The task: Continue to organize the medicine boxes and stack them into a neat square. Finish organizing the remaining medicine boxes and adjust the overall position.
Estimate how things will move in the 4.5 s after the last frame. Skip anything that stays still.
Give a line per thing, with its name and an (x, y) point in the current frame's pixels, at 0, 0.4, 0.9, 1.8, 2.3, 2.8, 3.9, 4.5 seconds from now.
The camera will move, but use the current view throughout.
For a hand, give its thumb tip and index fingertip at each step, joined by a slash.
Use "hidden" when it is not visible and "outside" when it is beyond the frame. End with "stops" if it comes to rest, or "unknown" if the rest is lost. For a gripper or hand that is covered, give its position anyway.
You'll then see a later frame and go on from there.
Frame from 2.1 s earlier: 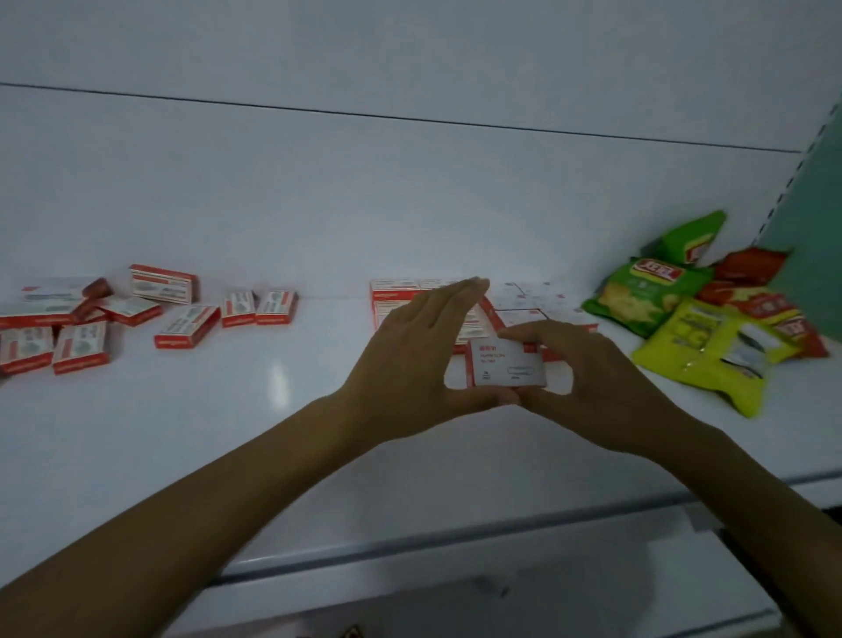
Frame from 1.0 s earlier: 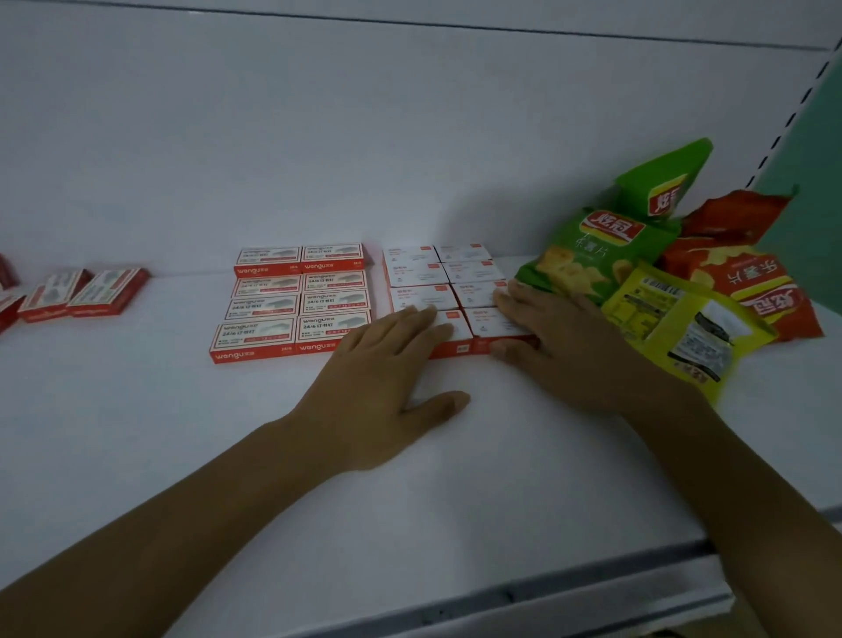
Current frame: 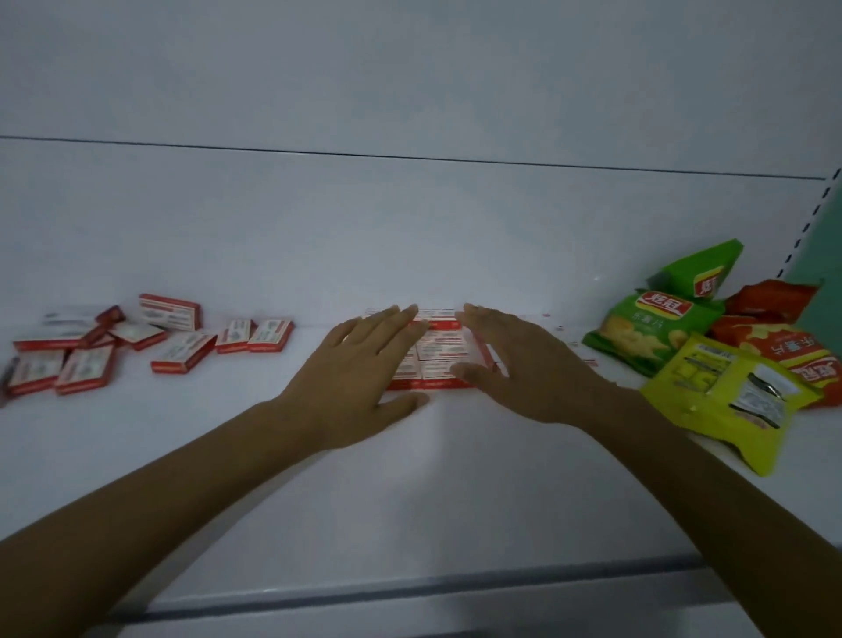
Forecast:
white medicine box with red sides: hidden outside outside outside outside (192, 338) (549, 401) (551, 400)
left hand: (429, 393)/(424, 324) (116, 402)/(134, 322) outside outside outside (231, 405)/(229, 294) (529, 430)/(519, 375) (514, 431)/(523, 393)
right hand: (449, 362)/(453, 305) (146, 358)/(160, 311) outside outside outside (259, 376)/(267, 312) (549, 425)/(541, 375) (555, 422)/(550, 369)

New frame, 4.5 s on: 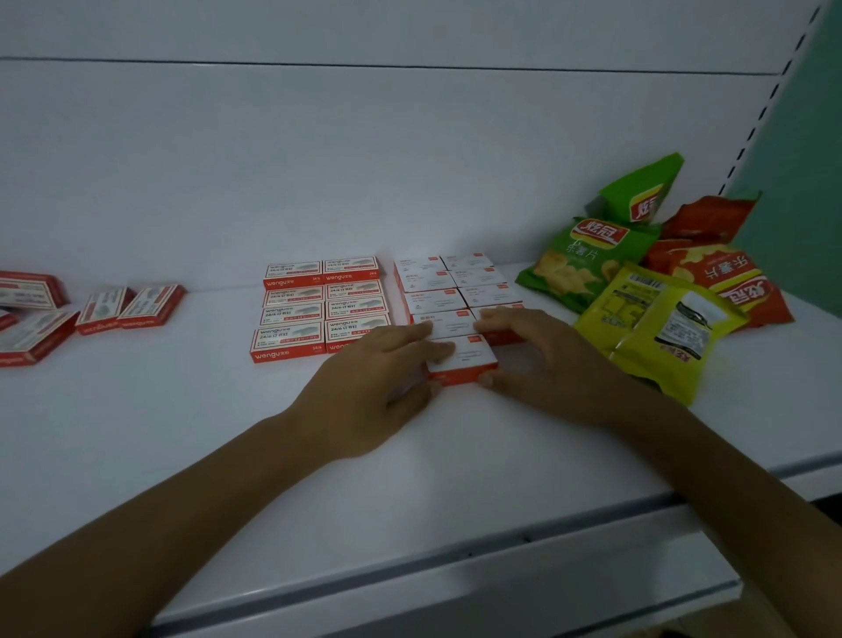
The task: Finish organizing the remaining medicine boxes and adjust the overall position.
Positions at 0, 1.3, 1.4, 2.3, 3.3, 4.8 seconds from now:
white medicine box with red sides: (460, 358) hidden hidden hidden (428, 358) (428, 358)
red-bordered wenguse box: outside outside outside outside (95, 329) (267, 283)
left hand: (430, 392)/(442, 348) outside outside outside (97, 390)/(64, 256) (291, 349)/(277, 284)
right hand: (476, 378)/(473, 318) outside outside outside (115, 359)/(135, 295) (288, 304)/(286, 286)

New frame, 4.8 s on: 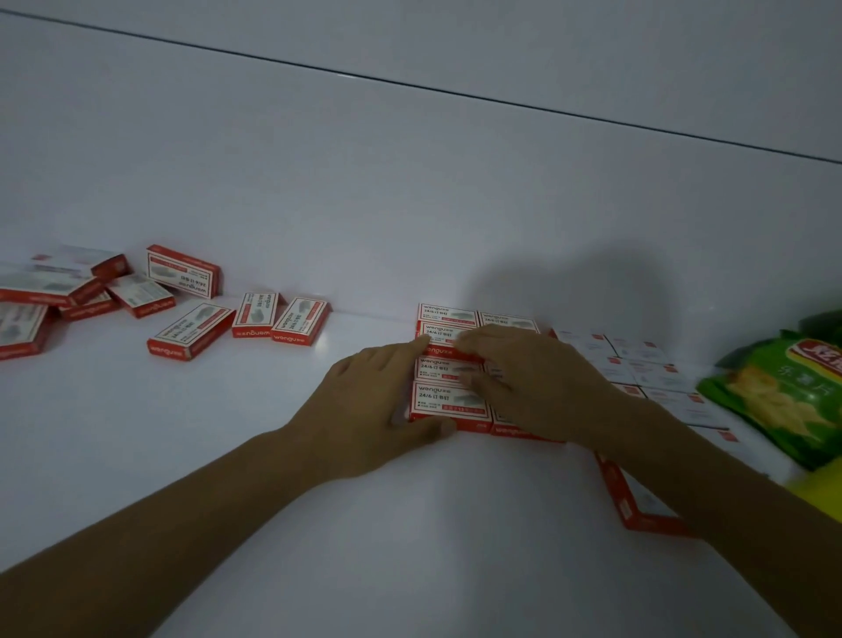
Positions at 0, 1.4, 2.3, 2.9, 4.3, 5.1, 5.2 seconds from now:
red-bordered wenguse box: (46, 285) (46, 285) (46, 285) (49, 286) (27, 313) (384, 368) (454, 374)
left hand: (457, 422)/(441, 335) (460, 425)/(440, 341) (242, 369)/(261, 268) outside/(12, 258) outside (358, 420)/(357, 315) (428, 440)/(433, 299)
right hand: (456, 364)/(448, 337) (453, 369)/(449, 337) (297, 338)/(310, 279) (15, 285)/(36, 242) outside (353, 405)/(374, 314) (436, 415)/(450, 325)

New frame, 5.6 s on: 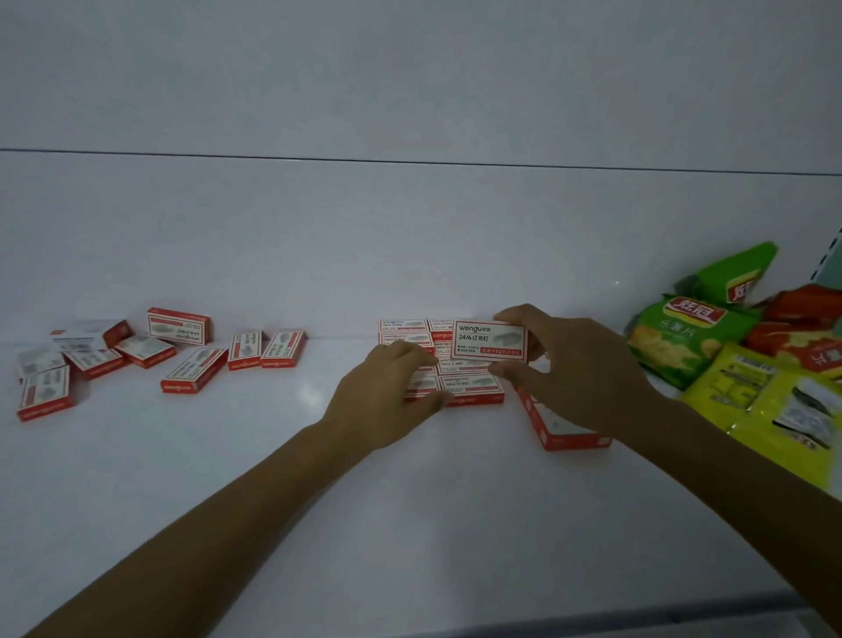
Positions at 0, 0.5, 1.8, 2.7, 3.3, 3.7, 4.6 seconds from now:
red-bordered wenguse box: (489, 342) (474, 345) (467, 343) (453, 338) (459, 338) stops
red-bordered wenguse box: (46, 392) (46, 392) (46, 392) (46, 392) (46, 392) (58, 390) (83, 385)
left hand: (448, 390)/(438, 351) (444, 398)/(433, 369) (444, 399)/(430, 351) (445, 397)/(433, 353) (415, 393)/(404, 334) (135, 408)/(146, 343) (29, 421)/(50, 347)
right hand: (485, 360)/(493, 310) (472, 357)/(478, 317) (468, 354)/(466, 322) (445, 343)/(445, 328) (395, 351)/(398, 321) (181, 374)/(194, 337) (49, 410)/(48, 371)

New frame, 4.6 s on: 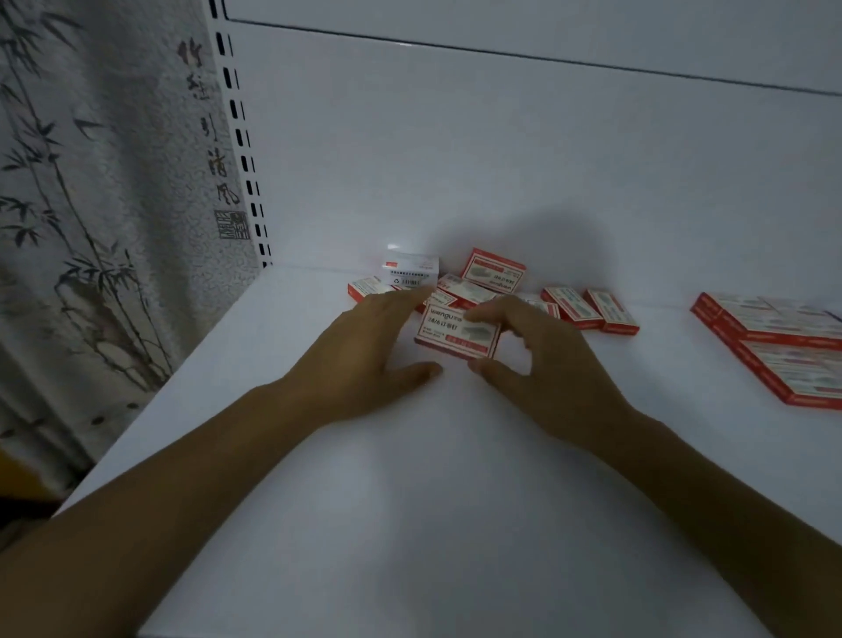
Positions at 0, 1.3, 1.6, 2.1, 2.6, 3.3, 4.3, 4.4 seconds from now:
red-bordered wenguse box: (458, 332) (675, 292) outside (835, 329) (796, 356) stops
left hand: (444, 367)/(439, 287) (658, 392)/(636, 262) outside/(825, 288) outside/(800, 332) outside/(795, 340) outside/(775, 340) (651, 376)/(590, 292) (608, 377)/(555, 294)
right hand: (466, 359)/(463, 316) (708, 335)/(713, 265) outside outside outside/(811, 350) (835, 380)/(800, 342) (632, 339)/(611, 300) (589, 344)/(574, 301)

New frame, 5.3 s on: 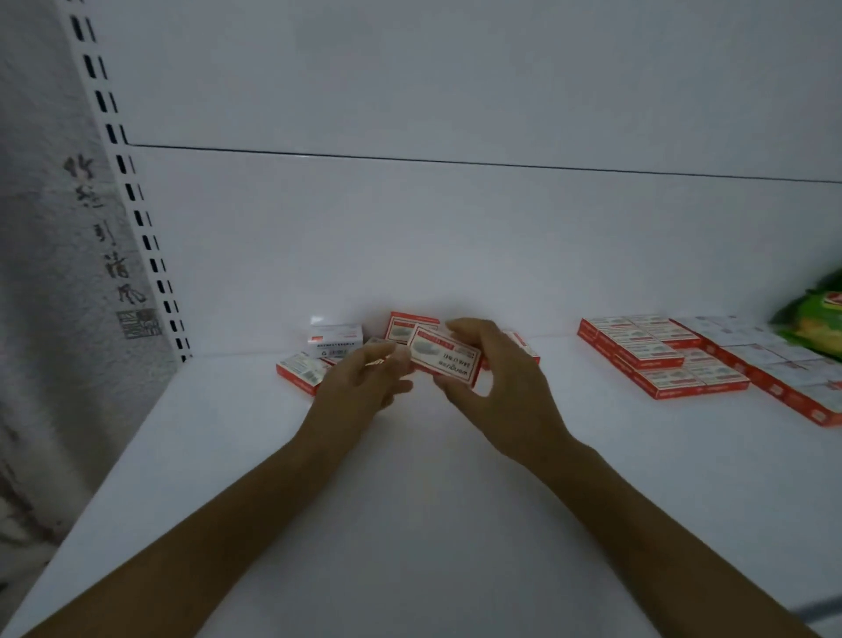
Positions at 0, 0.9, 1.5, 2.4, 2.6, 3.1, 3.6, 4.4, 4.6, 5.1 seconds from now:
red-bordered wenguse box: (445, 355) (421, 353) (428, 331) (630, 304) (651, 313) (745, 315) (705, 352) (693, 350) (693, 349) (704, 349)
left hand: (411, 349)/(413, 343) (409, 356)/(417, 348) (419, 336)/(424, 332) (622, 271)/(637, 283) (651, 267)/(654, 293) (783, 339)/(744, 291) (728, 409)/(674, 361) (741, 408)/(677, 362) (742, 408)/(676, 362) (743, 395)/(684, 340)
right hand: (430, 373)/(445, 325) (438, 374)/(450, 318) (423, 366)/(447, 336) (673, 336)/(645, 260) (684, 337)/(674, 272) (762, 337)/(752, 295) (717, 358)/(698, 323) (694, 355)/(682, 333) (693, 355)/(680, 336) (698, 354)/(680, 313)

